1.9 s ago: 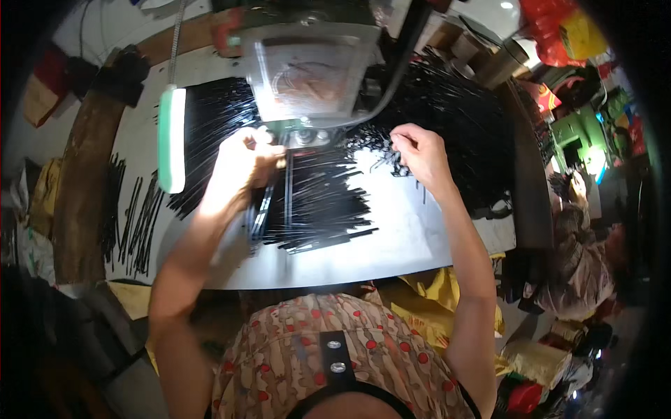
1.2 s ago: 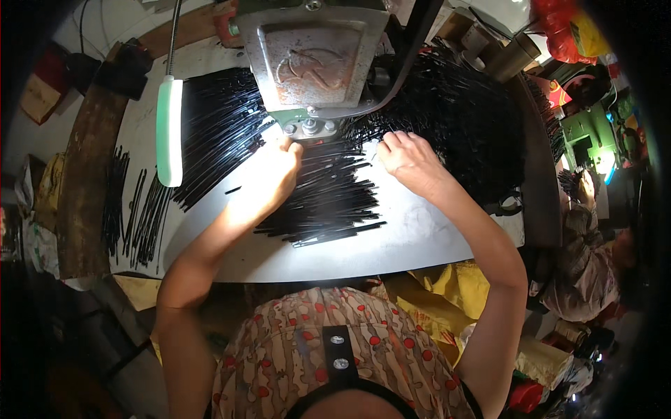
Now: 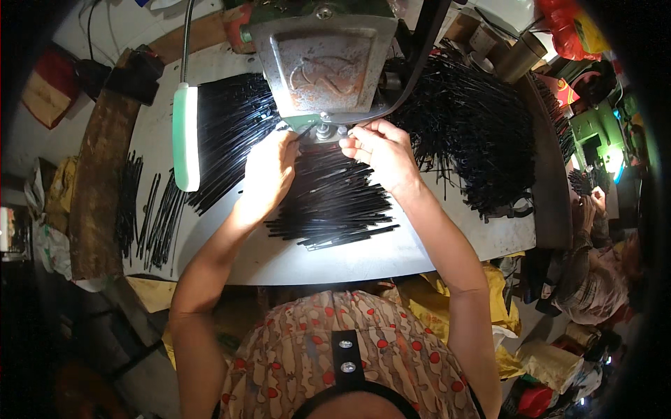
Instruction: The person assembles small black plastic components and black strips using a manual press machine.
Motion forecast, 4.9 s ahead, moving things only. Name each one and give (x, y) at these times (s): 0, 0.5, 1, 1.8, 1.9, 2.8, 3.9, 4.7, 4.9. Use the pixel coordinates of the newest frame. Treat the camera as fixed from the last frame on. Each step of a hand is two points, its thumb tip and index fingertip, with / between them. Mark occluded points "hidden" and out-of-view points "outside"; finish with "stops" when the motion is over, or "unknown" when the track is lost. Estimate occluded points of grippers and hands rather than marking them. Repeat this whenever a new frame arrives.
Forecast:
short black strip: (297, 137) (306, 139) (309, 137) (312, 135) (311, 135) (328, 149) (337, 187) (355, 165) (355, 163)
small black wire link: (346, 132) (336, 128) (334, 125) (333, 125) (333, 125) (350, 144) (333, 160) hidden hidden
left hand: (294, 144)/(297, 138) (303, 143)/(307, 139) (306, 139)/(310, 135) (304, 139)/(310, 133) (303, 140)/(308, 133) (336, 150)/(330, 160) (333, 192)/(328, 197) (296, 148)/(303, 130) (299, 148)/(308, 129)
right hand: (358, 127)/(354, 130) (360, 125)/(353, 123) (357, 123)/(352, 121) (357, 122)/(350, 120) (357, 123)/(351, 120) (364, 136)/(361, 137) (339, 179)/(336, 182) (340, 136)/(350, 152) (340, 137)/(349, 152)

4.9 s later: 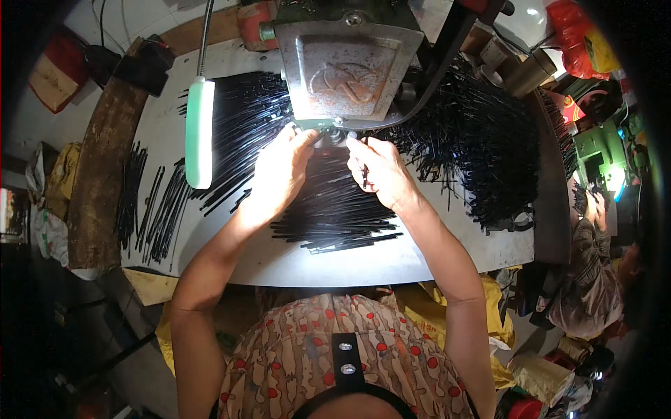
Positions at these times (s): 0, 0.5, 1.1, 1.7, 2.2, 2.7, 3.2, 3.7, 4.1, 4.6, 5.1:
short black strip: (363, 169) (361, 171) (331, 163) (360, 131) (359, 130) (358, 130) (361, 130) (348, 130) (349, 148) (302, 216) (300, 221)
long black strip: (273, 173) (277, 169) (314, 181) (312, 127) (312, 126) (313, 125) (316, 126) (309, 128) (319, 137) (301, 184) (305, 187)
left hand: (307, 150)/(318, 131) (303, 149)/(314, 132) (317, 186)/(309, 186) (308, 124)/(317, 133) (309, 126)/(317, 132) (309, 126)/(317, 132) (310, 129)/(319, 134) (309, 129)/(319, 135) (302, 131)/(307, 134) (309, 151)/(311, 152) (320, 161)/(324, 149)
right hand: (349, 141)/(357, 157) (347, 142)/(354, 158) (338, 152)/(334, 159) (375, 123)/(358, 126) (376, 128)/(362, 127) (376, 130)/(362, 128) (375, 130)/(361, 127) (368, 133)/(358, 133) (415, 171)/(413, 164) (410, 167)/(412, 161) (384, 159)/(380, 149)

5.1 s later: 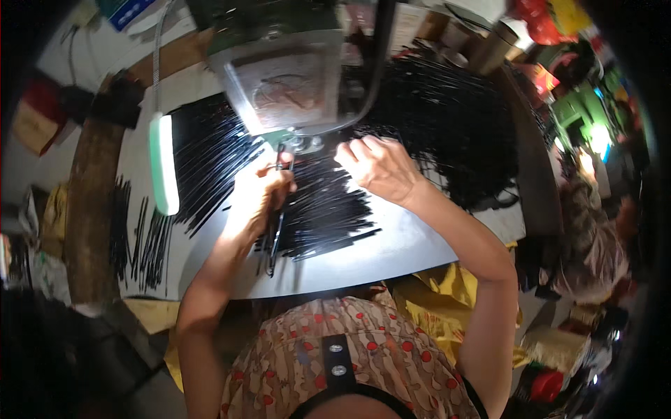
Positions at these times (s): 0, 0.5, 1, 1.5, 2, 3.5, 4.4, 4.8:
thin black rod: hidden (354, 197) (354, 196) (351, 199) (326, 208) hidden hidden hidden
left hand: (287, 172)/(290, 160) (284, 170)/(288, 146) (288, 167)/(291, 142) (293, 167)/(293, 148) (293, 161)/(285, 162) (197, 200)/(194, 189) (275, 195)/(262, 168) (291, 202)/(280, 169)
right hand: (349, 159)/(344, 150) (312, 148)/(311, 156) (306, 146)/(303, 151) (305, 146)/(300, 153) (302, 150)/(302, 162) (360, 138)/(353, 127) (358, 232)/(366, 178) (314, 236)/(311, 185)

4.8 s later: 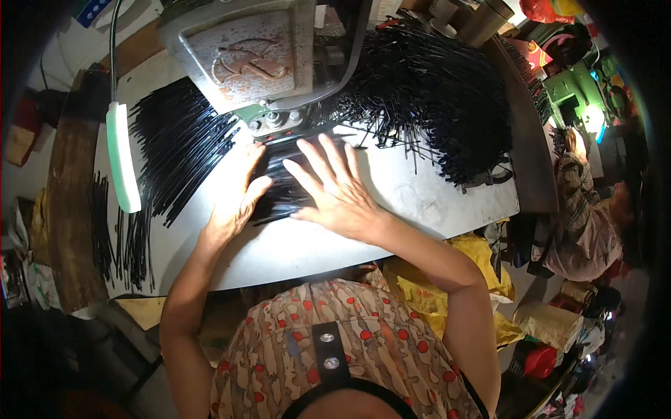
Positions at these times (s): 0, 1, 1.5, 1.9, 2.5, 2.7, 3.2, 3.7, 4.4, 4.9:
handful of small black wire links: hidden hidden hidden hidden hidden hidden (346, 67) (376, 90) (377, 132) (331, 123)
left hand: (272, 182)/(259, 147) (306, 215)/(258, 151) (303, 220)/(262, 156) (298, 216)/(254, 155) (284, 152)/(285, 143) (281, 157)/(285, 143) (277, 163)/(282, 142) (279, 160)/(282, 147) (268, 151)/(268, 148) (249, 149)/(251, 135)
right hand: (299, 217)/(294, 162) (353, 144)/(344, 121) (344, 166)/(340, 139) (340, 157)/(336, 140) (360, 45)/(358, 39) (340, 37)/(343, 36) (352, 71)/(343, 65) (376, 93)/(377, 80) (383, 125)/(380, 116) (342, 128)/(342, 123)

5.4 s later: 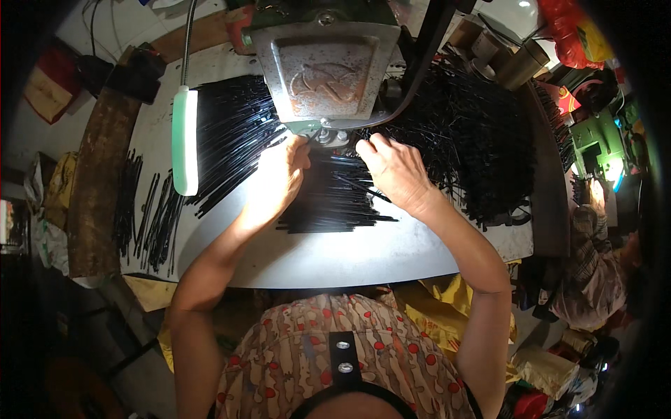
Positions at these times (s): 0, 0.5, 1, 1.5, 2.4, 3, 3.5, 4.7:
short black strip: (300, 144) (308, 143) (309, 141) (313, 139) (356, 164) (376, 190) (352, 172) (349, 169)
small black wire link: (360, 145) (337, 136) (334, 130) (336, 131) (367, 167) (367, 157) hidden hidden
long black strip: hidden hidden hidden hidden hidden (247, 162) (266, 176) (272, 170)
left hand: (303, 149)/(306, 144) (306, 150)/(307, 141) (306, 149)/(308, 140) (310, 146)/(316, 138) (337, 152)/(338, 160) (251, 171)/(253, 167) (294, 152)/(301, 136) (291, 153)/(301, 137)
right hand: (369, 159)/(369, 151) (351, 132)/(345, 133) (361, 128)/(356, 126) (362, 126)/(355, 124) (371, 143)/(368, 143) (367, 157)/(369, 180) (340, 140)/(345, 159) (338, 137)/(346, 158)

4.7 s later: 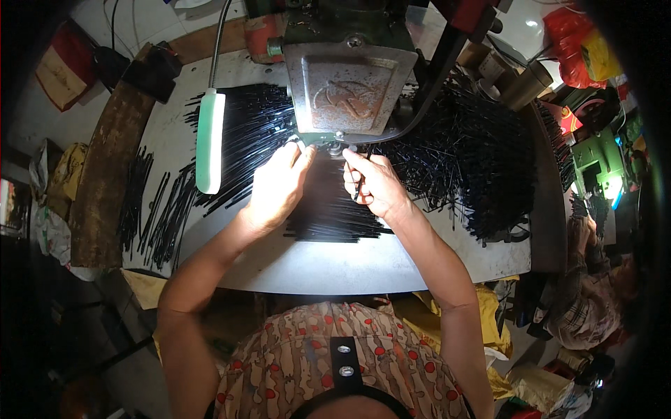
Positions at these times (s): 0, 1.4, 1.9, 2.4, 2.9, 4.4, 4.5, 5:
short black strip: (355, 181) (358, 149) (355, 142) (331, 136) (292, 215) (301, 228) stops
long black strip: (281, 178) (317, 145) (313, 137) (301, 140) (286, 186) (303, 198) stops
thin black rod: hidden hidden hidden hidden hidden (376, 228) (382, 224) (390, 211)
left hand: (300, 163)/(311, 148) (319, 147)/(326, 159) (311, 133)/(320, 142) (310, 133)/(317, 144) (291, 155)/(292, 155) (323, 169)/(323, 174) (324, 167)/(323, 173) (320, 173)/(325, 149)
right hand: (346, 151)/(352, 171) (385, 138)/(369, 138) (377, 137)/(361, 135) (398, 159)/(392, 162) (469, 172)/(466, 167) (343, 194)/(343, 188) (340, 184)/(339, 179) (349, 153)/(345, 157)

